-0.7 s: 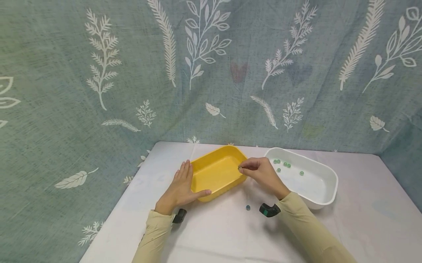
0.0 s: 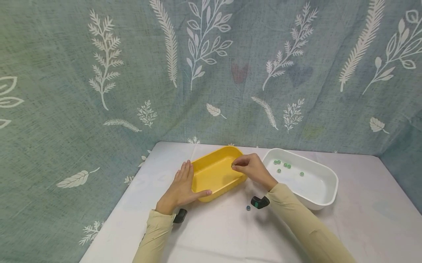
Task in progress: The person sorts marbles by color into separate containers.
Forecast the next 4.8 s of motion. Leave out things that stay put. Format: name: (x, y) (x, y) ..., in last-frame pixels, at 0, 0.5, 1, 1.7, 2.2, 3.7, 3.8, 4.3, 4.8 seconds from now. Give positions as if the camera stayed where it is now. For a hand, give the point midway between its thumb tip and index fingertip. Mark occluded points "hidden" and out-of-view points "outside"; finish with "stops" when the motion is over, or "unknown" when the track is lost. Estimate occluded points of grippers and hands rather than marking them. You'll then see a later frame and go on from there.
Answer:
dark blue marble: (233, 166) (230, 167) (218, 186) (218, 186) hidden hidden hidden hidden hidden
right hand: (224, 166) (222, 167) (222, 166) (229, 167) (235, 178) (244, 200) (243, 201) (242, 205) (241, 206)

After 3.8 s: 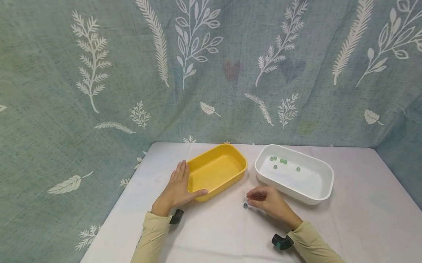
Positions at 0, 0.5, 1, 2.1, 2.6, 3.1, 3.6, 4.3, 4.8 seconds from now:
dark blue marble: (245, 205) (245, 205) (245, 205) (247, 191) (241, 173) (232, 165) (227, 164) (226, 166) hidden
right hand: (239, 199) (238, 203) (237, 205) (238, 190) (232, 175) (223, 164) (217, 164) (217, 165) (220, 162)

